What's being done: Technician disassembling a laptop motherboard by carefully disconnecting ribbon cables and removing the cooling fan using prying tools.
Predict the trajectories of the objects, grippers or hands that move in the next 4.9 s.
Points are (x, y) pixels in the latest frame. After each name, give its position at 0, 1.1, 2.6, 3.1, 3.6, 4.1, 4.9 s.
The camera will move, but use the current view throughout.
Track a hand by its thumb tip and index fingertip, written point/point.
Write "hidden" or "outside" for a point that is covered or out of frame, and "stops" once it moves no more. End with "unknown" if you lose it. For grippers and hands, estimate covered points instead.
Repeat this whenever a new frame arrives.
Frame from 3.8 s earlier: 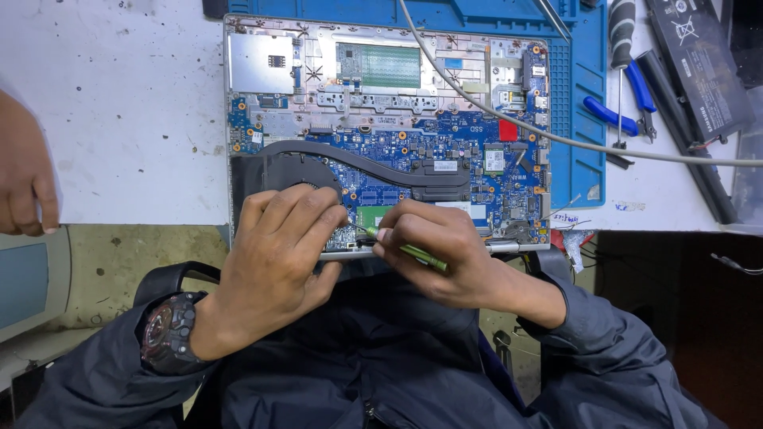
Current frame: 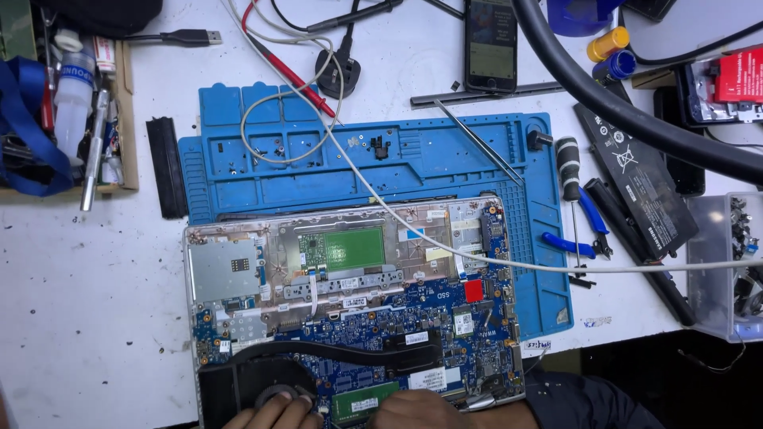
left hand: (328, 428)/(320, 417) outside/(317, 420) outside/(323, 427) outside/(322, 428) outside outside/(320, 426) outside/(313, 428)

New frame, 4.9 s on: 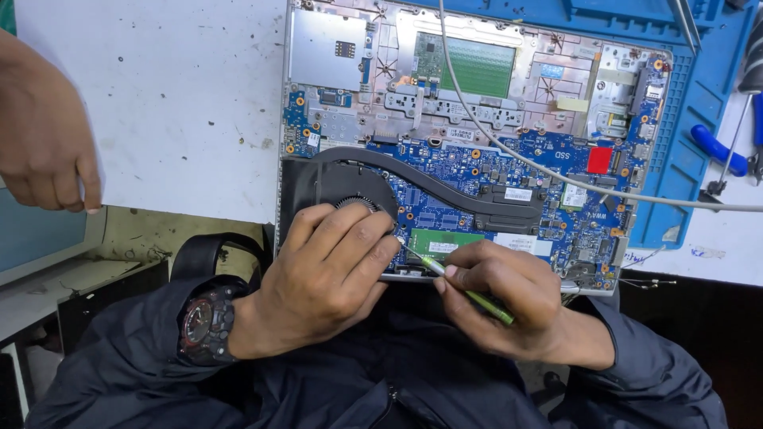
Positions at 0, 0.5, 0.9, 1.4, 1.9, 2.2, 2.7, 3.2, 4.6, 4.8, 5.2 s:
green-handled precision pry tool: (465, 291) (467, 282) (470, 281) (470, 278) (475, 275) (473, 276) (473, 275) (475, 270) (490, 309) (508, 310) (470, 313)
left hand: (381, 257)/(391, 236) (386, 254)/(391, 238) (389, 250)/(391, 238) (390, 254)/(390, 236) (388, 258)/(393, 234) (392, 255)/(392, 235) (385, 257)/(392, 234) (386, 263)/(393, 234) (366, 245)/(381, 235) (371, 247)/(377, 237) (371, 255)/(372, 241)
right hand: (438, 285)/(467, 292) (439, 283)/(464, 284) (442, 282)/(464, 282) (442, 281)/(464, 282) (445, 276)/(465, 279) (446, 278)/(469, 282) (445, 278)/(468, 279) (446, 273)/(466, 274) (469, 308)/(452, 281) (483, 337)/(464, 288) (434, 317)/(435, 285)

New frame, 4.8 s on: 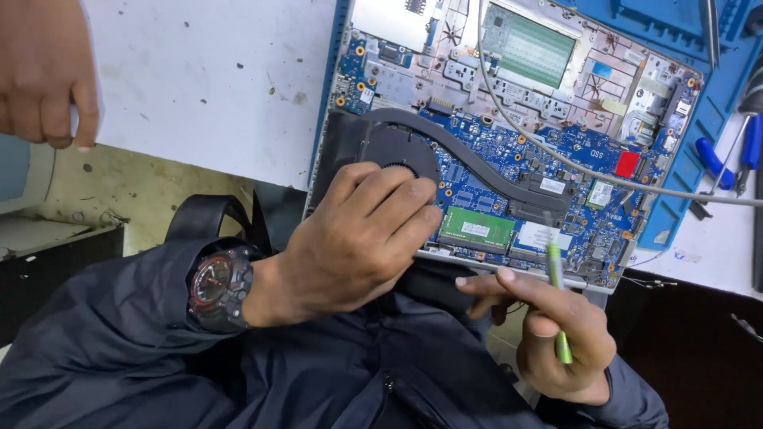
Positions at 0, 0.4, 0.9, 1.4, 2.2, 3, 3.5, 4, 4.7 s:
green-handled precision pry tool: (558, 298) (522, 298) (524, 345) (490, 274) (460, 247) (363, 241) (401, 236) (407, 247) (385, 233)
left hand: (426, 221)/(427, 211) (421, 230)/(420, 216) (403, 230)/(434, 160) (396, 181)/(426, 147) (406, 180)/(416, 135) (402, 182)/(407, 132) (399, 177)/(401, 134) (399, 179)/(400, 135) (398, 171)/(403, 135)
right hand: (530, 323)/(509, 273) (477, 300)/(485, 267) (494, 348)/(478, 283) (473, 286)/(481, 272) (437, 265)/(482, 248) (394, 280)/(371, 250) (379, 264)/(419, 207) (401, 275)/(359, 234) (368, 252)/(448, 264)

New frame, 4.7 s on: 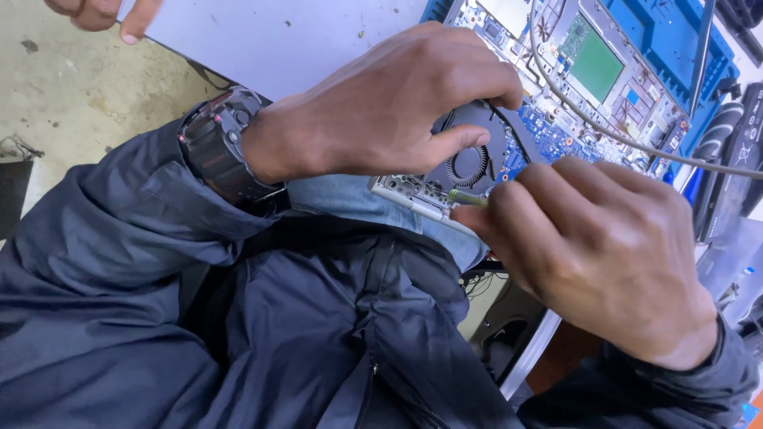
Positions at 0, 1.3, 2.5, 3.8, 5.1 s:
green-handled precision pry tool: (475, 200) (561, 248) (611, 292) (591, 262) (517, 282)
left hand: (491, 143)/(516, 107) (472, 182)/(455, 185) (472, 179)/(445, 198) (534, 203)/(508, 220) (507, 232)/(504, 194)
right hand: (453, 217)/(539, 237) (581, 266)/(566, 254) (600, 301)/(595, 285) (595, 279)/(590, 274) (508, 292)/(491, 230)

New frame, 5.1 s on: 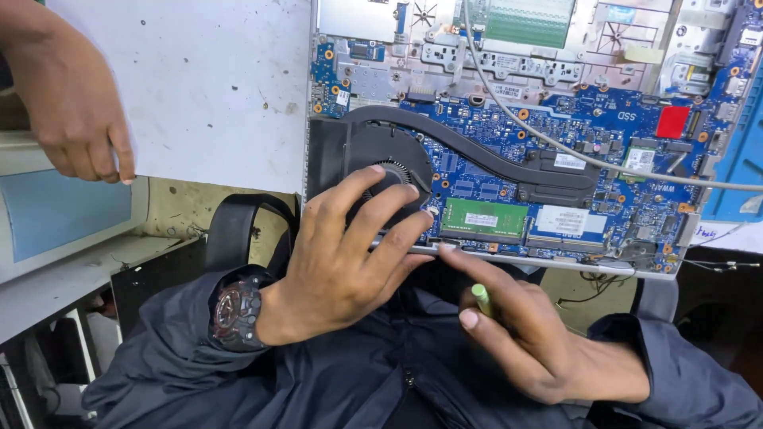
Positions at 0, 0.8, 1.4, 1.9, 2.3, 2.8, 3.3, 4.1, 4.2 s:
green-handled precision pry tool: (483, 300) (440, 300) (448, 296) (459, 280) (457, 277) (464, 275) (472, 295) (718, 158) (718, 158)
left hand: (434, 253)/(426, 211) (420, 242)/(423, 208) (427, 235)/(420, 210) (420, 235)/(419, 208) (415, 248)/(415, 209) (411, 245)/(415, 212) (419, 250)/(418, 220) stops
right hand: (470, 313)/(445, 245) (425, 316)/(434, 216) (436, 310)/(433, 214) (448, 292)/(432, 214) (446, 290)/(427, 217) (449, 287)/(433, 219) (456, 311)/(437, 232) outside outside

